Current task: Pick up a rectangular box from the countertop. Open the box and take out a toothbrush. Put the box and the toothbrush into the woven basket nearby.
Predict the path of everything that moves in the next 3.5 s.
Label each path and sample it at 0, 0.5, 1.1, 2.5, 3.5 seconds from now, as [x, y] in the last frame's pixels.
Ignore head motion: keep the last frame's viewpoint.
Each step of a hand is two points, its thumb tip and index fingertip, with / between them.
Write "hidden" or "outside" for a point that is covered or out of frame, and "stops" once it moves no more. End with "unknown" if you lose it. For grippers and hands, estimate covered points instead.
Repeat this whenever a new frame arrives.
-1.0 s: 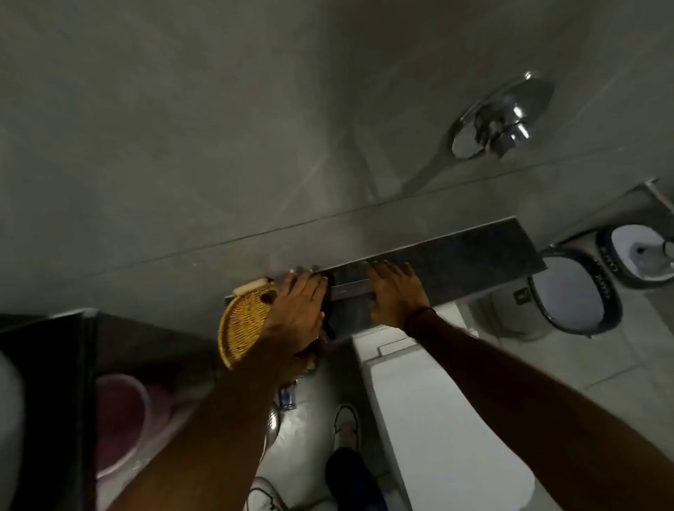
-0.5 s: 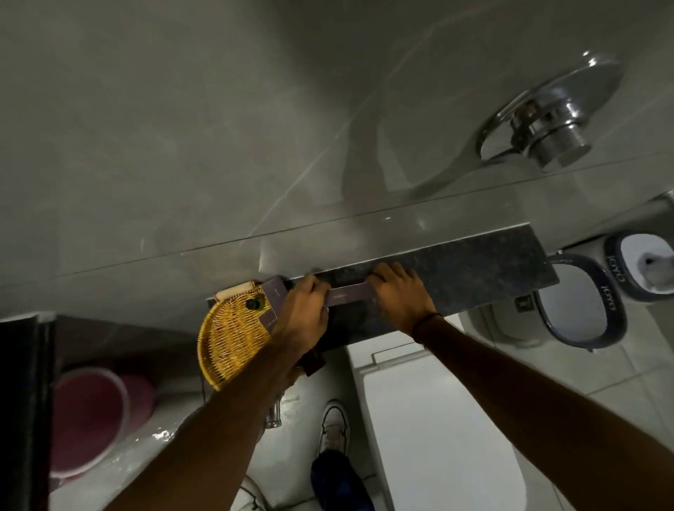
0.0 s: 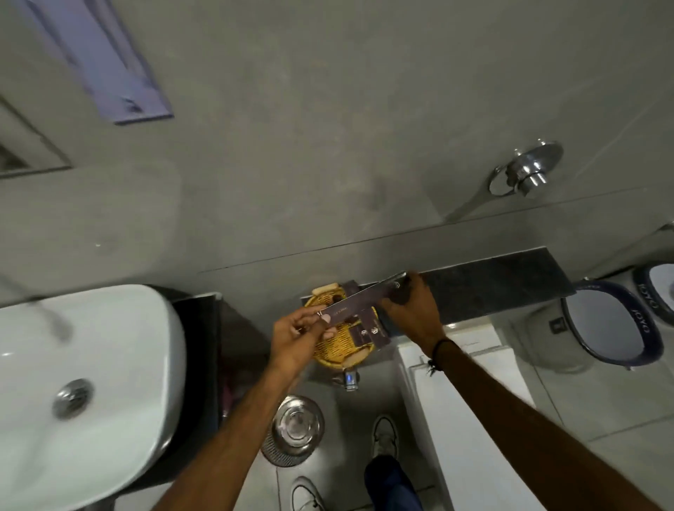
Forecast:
long brown rectangular box: [361, 300] [299, 298] [275, 257] [359, 303] [359, 303]
white toothbrush: hidden hidden hidden [255, 344] [340, 328]
small toothpaste tube: hidden hidden [229, 354] [240, 367] [312, 331]
left hand: [328, 321]/[326, 311] [236, 364]/[238, 350] [216, 339]/[240, 341] [227, 356]/[234, 372] [309, 329]/[307, 337]
right hand: [378, 303]/[398, 276] [295, 301]/[336, 261] [201, 298]/[236, 225] [297, 373]/[309, 366] [383, 318]/[369, 328]

